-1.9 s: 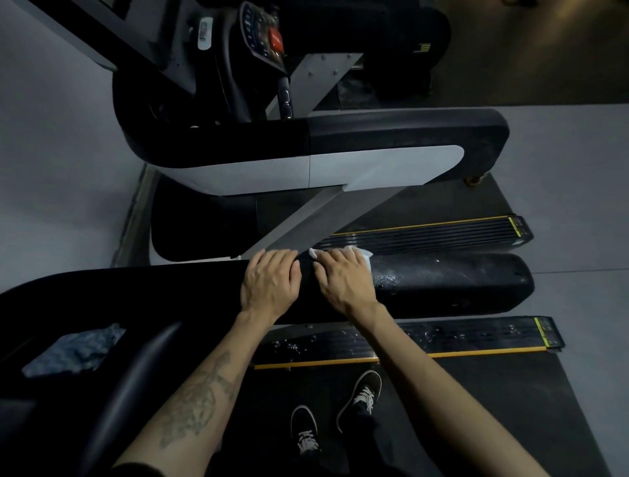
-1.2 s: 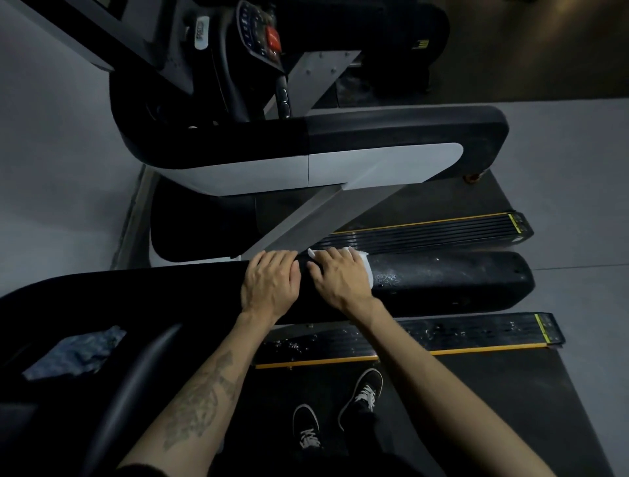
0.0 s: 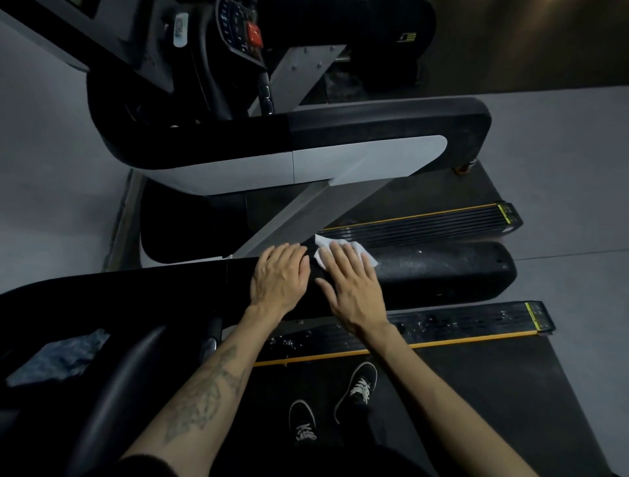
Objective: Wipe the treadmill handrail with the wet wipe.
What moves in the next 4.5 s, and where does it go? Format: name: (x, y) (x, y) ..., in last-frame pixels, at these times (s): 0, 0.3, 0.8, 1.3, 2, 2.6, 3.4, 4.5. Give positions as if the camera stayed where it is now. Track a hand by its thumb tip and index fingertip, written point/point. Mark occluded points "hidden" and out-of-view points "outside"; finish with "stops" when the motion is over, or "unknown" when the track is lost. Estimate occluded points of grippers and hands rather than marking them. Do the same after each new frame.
white wet wipe: (344, 252) (340, 263) (356, 261) (357, 270) (372, 264) (382, 252) (396, 246) (381, 246)
left hand: (302, 257)/(299, 251) (302, 257)/(300, 253) (302, 256)/(301, 251) (305, 258)/(301, 251) (309, 253)/(312, 245) (335, 246)/(330, 261) (333, 247)/(323, 253) (336, 249)/(330, 260)
right hand: (321, 278)/(329, 249) (311, 292)/(329, 260) (331, 287)/(346, 256) (323, 294)/(347, 264) (341, 287)/(360, 258) (361, 280)/(372, 248) (368, 258)/(376, 240) (363, 249)/(363, 254)

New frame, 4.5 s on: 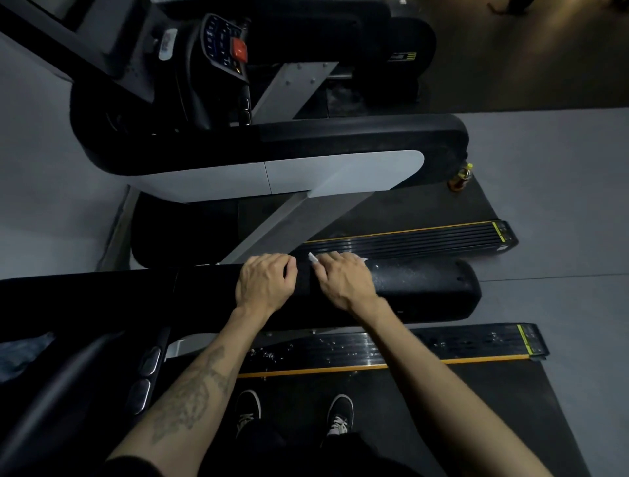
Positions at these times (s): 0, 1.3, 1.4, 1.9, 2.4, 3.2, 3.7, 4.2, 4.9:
white wet wipe: (337, 259) (375, 265) (368, 274) (361, 269) (378, 270) (391, 279) (389, 262) (398, 259) (389, 256)
left hand: (289, 260)/(285, 271) (321, 267)/(314, 259) (320, 267)/(313, 259) (320, 267)/(314, 260) (322, 267)/(315, 260) (328, 264)/(320, 257) (346, 261)/(338, 263) (345, 258)/(340, 270) (348, 258)/(344, 272)
right hand: (315, 261)/(322, 267) (346, 286)/(365, 259) (334, 297)/(358, 267) (334, 294)/(347, 263) (349, 296)/(368, 263) (356, 295)/(381, 270) (366, 283)/(375, 257) (376, 263)/(378, 255) (367, 257)/(370, 265)

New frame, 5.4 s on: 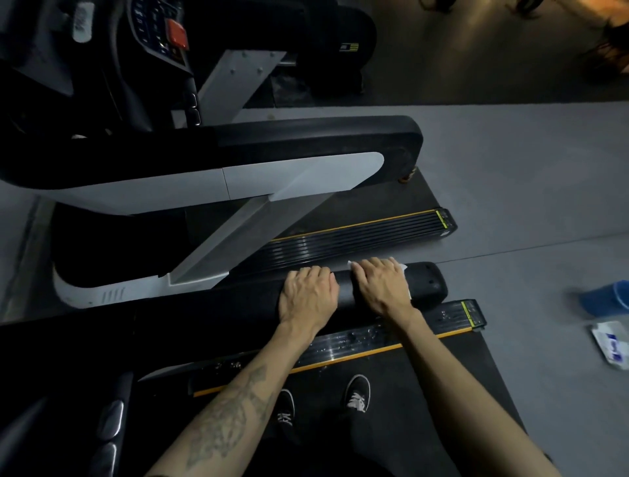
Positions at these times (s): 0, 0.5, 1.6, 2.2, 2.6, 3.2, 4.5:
white wet wipe: (378, 265) (388, 272) (386, 278) (376, 282) (380, 282) (411, 281) (419, 273)
left hand: (329, 272)/(323, 284) (328, 272)/(322, 285) (331, 277)/(323, 285) (331, 277)/(324, 285) (331, 278)/(324, 286) (333, 277)/(320, 272) (374, 269)/(360, 270)
right hand: (358, 268)/(355, 265) (364, 275)/(367, 264) (362, 298)/(378, 270) (352, 299)/(364, 274) (352, 295)/(359, 269) (388, 301)/(398, 274) (397, 292)/(395, 265)

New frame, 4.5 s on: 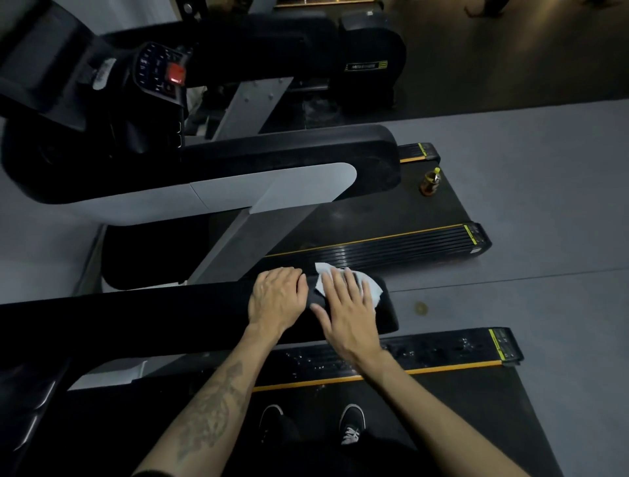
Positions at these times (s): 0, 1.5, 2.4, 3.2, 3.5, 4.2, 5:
white wet wipe: (348, 283) (370, 277) (382, 292) (386, 288) (388, 290) (394, 303) (394, 293)
left hand: (298, 277)/(294, 278) (300, 278)/(297, 275) (351, 269)/(348, 282) (366, 290)/(365, 269) (370, 285)/(367, 268) (376, 284)/(370, 268) (380, 289)/(370, 269)
right hand: (315, 301)/(327, 274) (355, 289)/(360, 270) (369, 303)/(380, 282) (385, 298)/(390, 284) (380, 292)/(381, 277) (397, 313)/(396, 298) (398, 304)/(394, 291)

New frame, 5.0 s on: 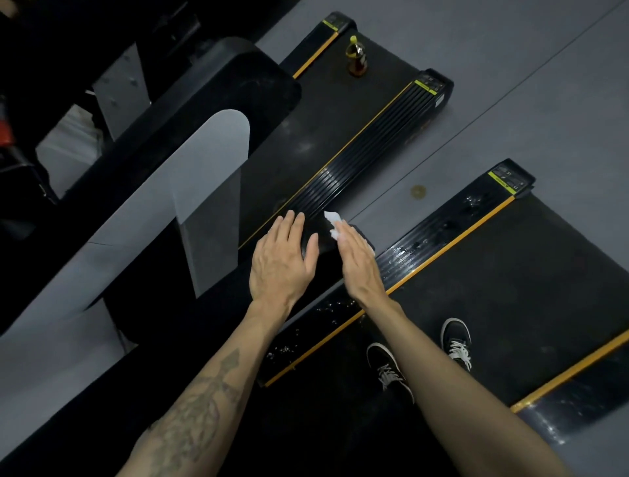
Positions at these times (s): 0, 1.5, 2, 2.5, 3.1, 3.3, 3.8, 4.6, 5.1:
white wet wipe: (335, 225) (348, 232) (345, 227) (338, 222) (358, 230) (359, 235) (325, 238) (320, 256) (325, 271)
left hand: (311, 236)/(295, 218) (307, 236)/(295, 217) (306, 236)/(294, 218) (306, 235)/(294, 217) (303, 235)/(292, 217) (304, 236)/(293, 217) (282, 261)/(279, 249) (316, 274)/(320, 268) (311, 284)/(309, 275)
right hand: (343, 236)/(337, 221) (354, 240)/(351, 227) (352, 231)/(347, 220) (346, 229)/(338, 217) (363, 233)/(358, 221) (369, 235)/(353, 226) (338, 250)/(327, 229) (343, 265)/(316, 246) (331, 249)/(291, 252)

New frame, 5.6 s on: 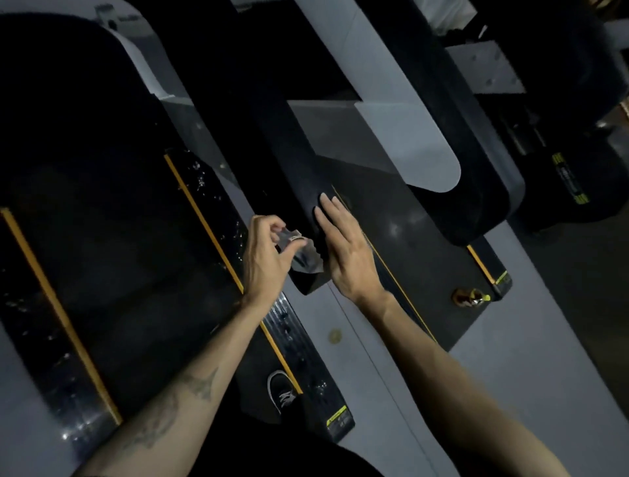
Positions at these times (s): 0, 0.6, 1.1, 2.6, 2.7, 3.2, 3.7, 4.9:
white wet wipe: (299, 251) (295, 249) (292, 246) (286, 237) (286, 229) (281, 237) (286, 239) (295, 244)
left hand: (305, 241)/(283, 227) (307, 263)/(301, 244) (311, 260)/(292, 240) (311, 249)/(297, 227) (306, 241)/(287, 217) (303, 244)/(286, 223) (308, 244)/(290, 225) (312, 249)/(299, 227)
right hand: (330, 236)/(322, 205) (319, 226)/(311, 196) (319, 229)/(310, 198) (316, 232)/(309, 200) (316, 232)/(309, 200) (318, 230)/(308, 201) (301, 207)/(286, 183) (312, 209)/(295, 187)

